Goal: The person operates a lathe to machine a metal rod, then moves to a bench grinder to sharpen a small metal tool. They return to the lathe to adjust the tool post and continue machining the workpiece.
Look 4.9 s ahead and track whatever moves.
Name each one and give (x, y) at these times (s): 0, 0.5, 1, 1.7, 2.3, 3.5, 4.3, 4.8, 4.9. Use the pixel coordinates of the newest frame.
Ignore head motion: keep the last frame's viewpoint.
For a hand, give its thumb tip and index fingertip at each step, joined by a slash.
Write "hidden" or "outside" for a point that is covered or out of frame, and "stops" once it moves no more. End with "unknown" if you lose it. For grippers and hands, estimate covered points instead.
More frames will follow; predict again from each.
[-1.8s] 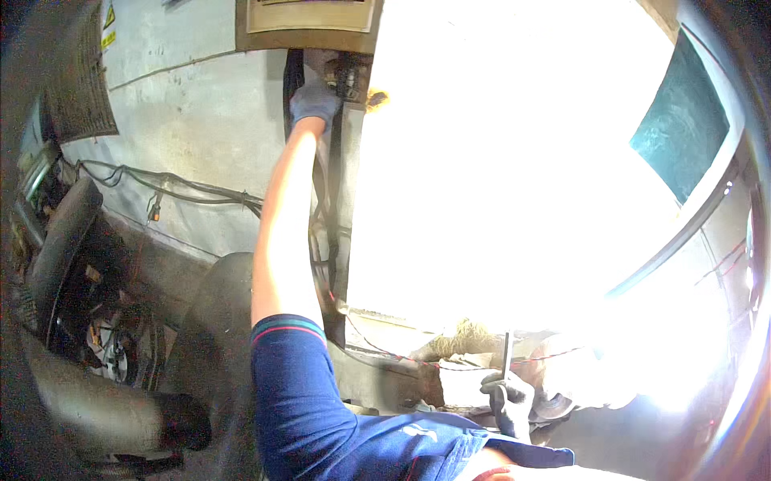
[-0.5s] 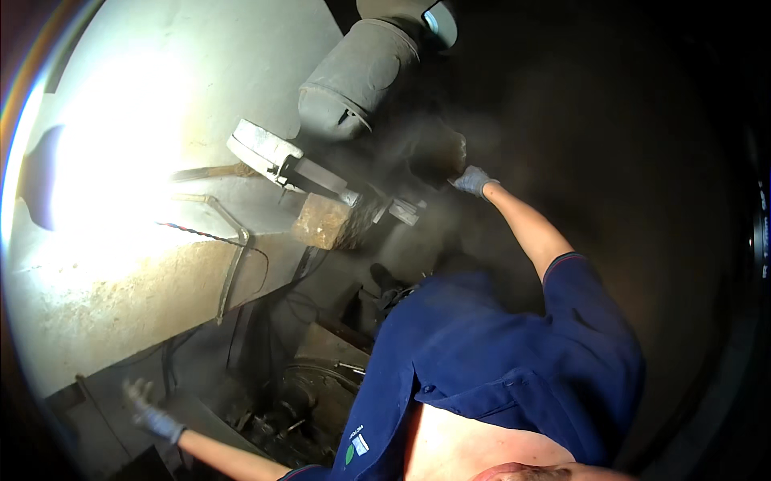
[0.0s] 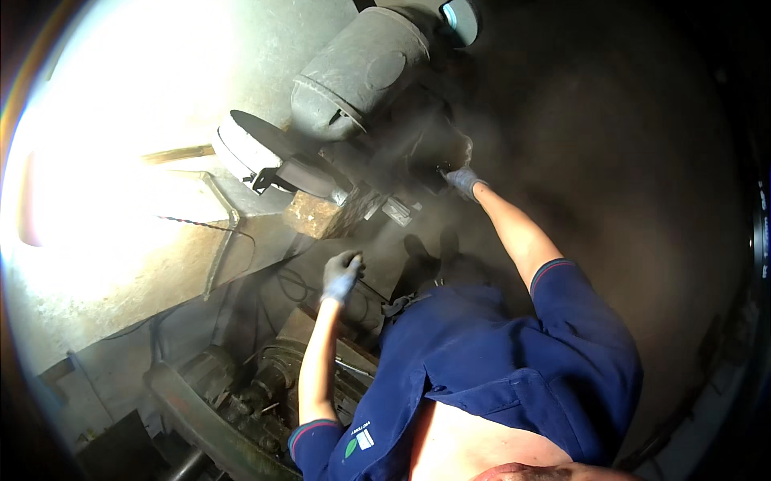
long narrow steel lathe tool bit: (446, 176) (469, 214) (442, 226) (401, 232) (415, 257) (394, 236) (389, 237) (382, 224) (381, 223)
left hand: (359, 257)/(362, 254) (422, 202)/(412, 207) (406, 226)/(398, 217) (410, 240)/(410, 224) (434, 262)/(438, 255) (408, 242)/(404, 227) (389, 230)/(400, 229) (382, 218)/(394, 221) (381, 217)/(393, 220)
right hand: (443, 174)/(447, 182) (473, 228)/(480, 247) (453, 249)/(460, 272) (433, 257)/(418, 244) (429, 281)/(408, 272) (388, 258)/(380, 238) (387, 234)/(373, 225) (378, 221)/(366, 214) (377, 221)/(365, 214)

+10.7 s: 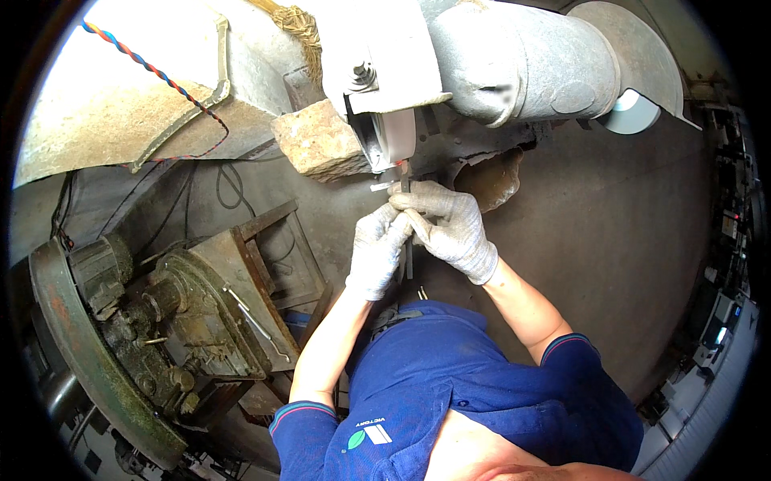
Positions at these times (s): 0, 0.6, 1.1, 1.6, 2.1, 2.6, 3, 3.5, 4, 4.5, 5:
long narrow steel lathe tool bit: (407, 215) (409, 220) (415, 239) (411, 238) (408, 219) (409, 220) (409, 219) (408, 218) (408, 219) (403, 224) (412, 250)
left hand: (410, 216)/(420, 208) (414, 225)/(422, 215) (419, 241)/(424, 218) (419, 238)/(421, 216) (413, 217)/(418, 205) (412, 217)/(418, 207) (412, 217)/(419, 206) (412, 217)/(419, 206) (413, 217)/(420, 206) (410, 225)/(416, 214) (415, 249)/(421, 231)
right hand: (406, 212)/(396, 198) (407, 227)/(400, 212) (414, 269)/(405, 243) (412, 267)/(401, 241) (407, 229)/(398, 204) (409, 224)/(398, 199) (402, 225)/(399, 200) (403, 225)/(400, 199) (412, 216)/(398, 198) (403, 241)/(396, 215) (414, 284)/(401, 255)

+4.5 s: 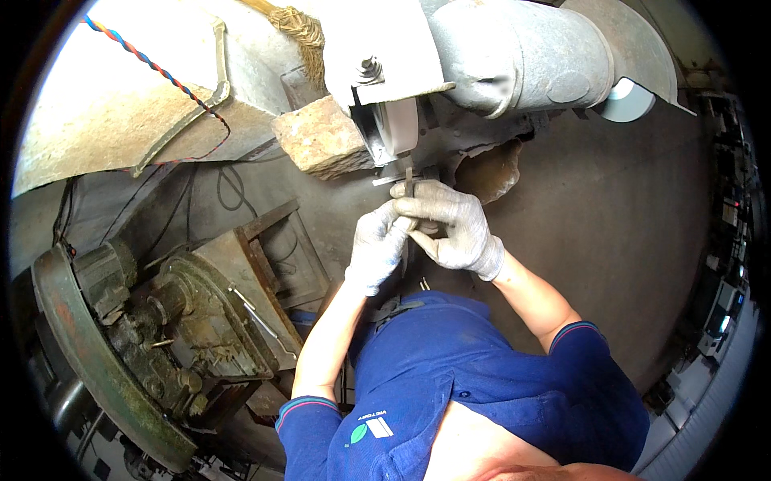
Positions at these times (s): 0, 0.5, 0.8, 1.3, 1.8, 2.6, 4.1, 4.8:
long narrow steel lathe tool bit: (407, 215) (417, 240) (418, 243) (422, 240) (417, 228) (411, 213) stops
left hand: (414, 216)/(419, 206) (420, 239)/(425, 222) (420, 243)/(426, 222) (417, 238)/(425, 216) (412, 229)/(420, 209) (415, 207)/(422, 196) stops
right hand: (408, 232)/(400, 205) (421, 274)/(407, 245) (420, 276)/(407, 247) (423, 275)/(408, 248) (421, 263)/(406, 239) (414, 216)/(399, 194) (406, 215)/(400, 190) (407, 217)/(400, 191)

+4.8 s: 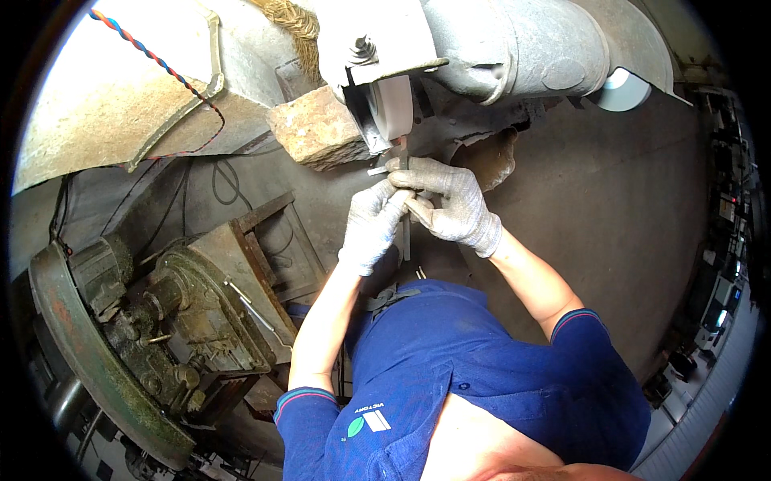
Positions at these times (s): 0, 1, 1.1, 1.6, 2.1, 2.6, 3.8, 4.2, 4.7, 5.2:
long narrow steel lathe tool bit: (405, 197) (421, 225) (422, 231) (426, 237) (424, 229) (419, 219) (409, 200) stops
left hand: (409, 193)/(416, 181) (413, 230)/(423, 212) (414, 235)/(426, 215) (413, 232)/(429, 213) (410, 228)/(421, 208) (403, 223)/(415, 202) (412, 192)/(419, 187) stops
right hand: (402, 203)/(395, 177) (427, 263)/(410, 237) (428, 268)/(410, 241) (428, 269)/(408, 242) (426, 265)/(406, 239) (424, 252)/(405, 231) (406, 206)/(398, 176) stops

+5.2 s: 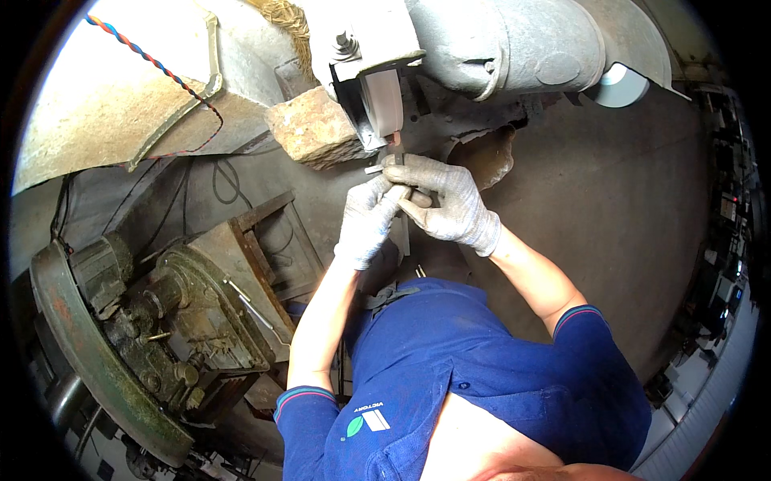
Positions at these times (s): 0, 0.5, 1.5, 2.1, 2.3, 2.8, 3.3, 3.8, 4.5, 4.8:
long narrow steel lathe tool bit: (402, 195) (402, 195) (412, 234) (417, 233) (416, 230) (409, 218) (401, 200) (398, 194) stops
left hand: (405, 190)/(417, 183) (404, 189)/(416, 181) (403, 233)/(417, 212) (397, 228)/(414, 208) (396, 226)/(411, 206) (392, 218)/(402, 200) (406, 196)/(417, 184) (401, 187)/(413, 183) (401, 189)/(414, 182) unknown
right hand: (395, 203)/(392, 170) (394, 204)/(392, 171) (418, 271)/(398, 239) (417, 270)/(397, 238) (416, 270)/(398, 238) (413, 256)/(392, 227) (400, 214)/(390, 182) (394, 200)/(387, 174) stops

